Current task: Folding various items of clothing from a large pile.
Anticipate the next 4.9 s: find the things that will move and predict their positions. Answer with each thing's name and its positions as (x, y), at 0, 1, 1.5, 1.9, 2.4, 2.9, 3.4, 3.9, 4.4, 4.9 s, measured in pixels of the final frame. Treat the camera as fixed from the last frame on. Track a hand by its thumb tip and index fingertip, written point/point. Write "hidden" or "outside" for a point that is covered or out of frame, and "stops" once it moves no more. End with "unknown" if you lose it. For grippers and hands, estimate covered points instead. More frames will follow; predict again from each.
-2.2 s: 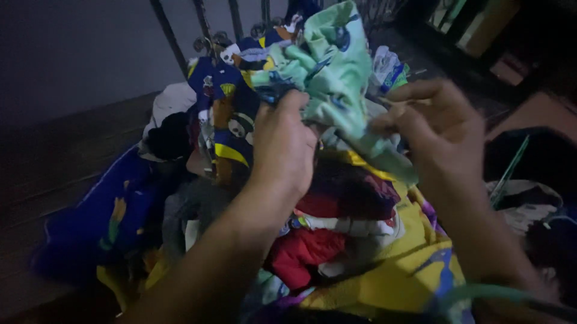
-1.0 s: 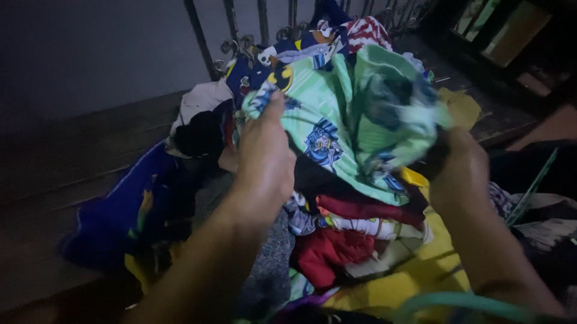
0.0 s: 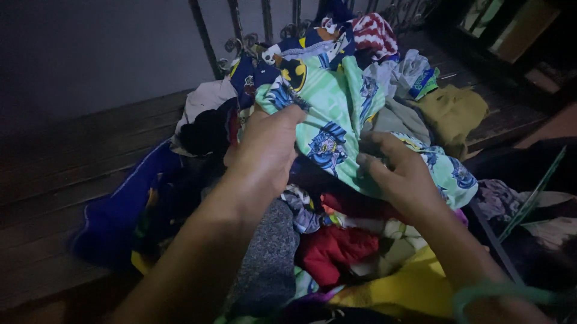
mint green Batman-print garment: (347, 128) (340, 119) (351, 128) (345, 129) (344, 135) (351, 138) (355, 138) (351, 132) stops
left hand: (303, 113)/(303, 95) (284, 87)/(250, 49) (319, 120)/(316, 85) (310, 110)/(297, 80) (309, 136)/(301, 120) (319, 128)/(311, 109) (316, 142)/(308, 132) (314, 111)/(311, 94) (332, 106)/(333, 88) (340, 124)/(337, 113)
right hand: (362, 159)/(360, 138) (358, 129)/(367, 116) (372, 125)/(376, 122) (363, 128)/(372, 125) (359, 128)/(368, 101) (374, 116)/(370, 118) (377, 116)/(378, 96) (381, 119)/(408, 90) (357, 151)/(381, 81) (366, 151)/(385, 94)

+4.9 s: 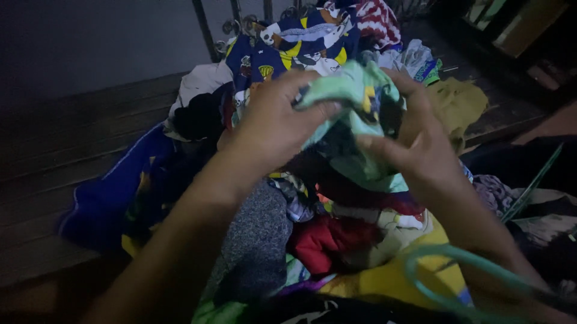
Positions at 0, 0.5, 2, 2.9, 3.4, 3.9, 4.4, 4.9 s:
mint green Batman-print garment: (353, 117) (367, 121) (369, 138) (340, 87) (344, 107) (351, 132) (352, 141) (341, 144)
left hand: (338, 109)/(335, 97) (345, 103)/(349, 89) (367, 109)/(365, 88) (294, 30)/(316, 24) (302, 66)/(287, 59) (346, 134)/(327, 155) (355, 74)/(328, 36) (361, 88)/(341, 71)
right hand: (364, 137)/(386, 78) (403, 97)/(409, 78) (431, 147)/(429, 134) (383, 147)/(399, 109) (407, 128)/(396, 130) (449, 171)/(430, 157) (432, 145)/(428, 118) (398, 140)/(399, 131)

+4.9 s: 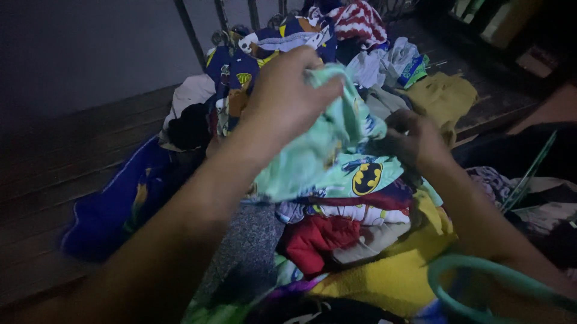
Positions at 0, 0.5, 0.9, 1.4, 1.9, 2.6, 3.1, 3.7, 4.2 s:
mint green Batman-print garment: (329, 144) (317, 127) (315, 127) (319, 128) (325, 137) (322, 160) (326, 163) (321, 144) (336, 160)
left hand: (340, 88)/(319, 72) (257, 37)/(253, 31) (262, 38)/(258, 5) (261, 64)/(284, 40) (268, 83)/(292, 30) (304, 125)/(279, 80) (299, 143)/(293, 114) (270, 67)/(271, 55) (334, 116)/(318, 69)
right hand: (387, 137)/(387, 129) (399, 139)/(392, 122) (395, 145)/(396, 129) (418, 111)/(417, 104) (429, 114)/(432, 101) (426, 154)/(422, 139) (394, 141)/(388, 130) (409, 95)/(410, 88) (375, 121)/(379, 106)

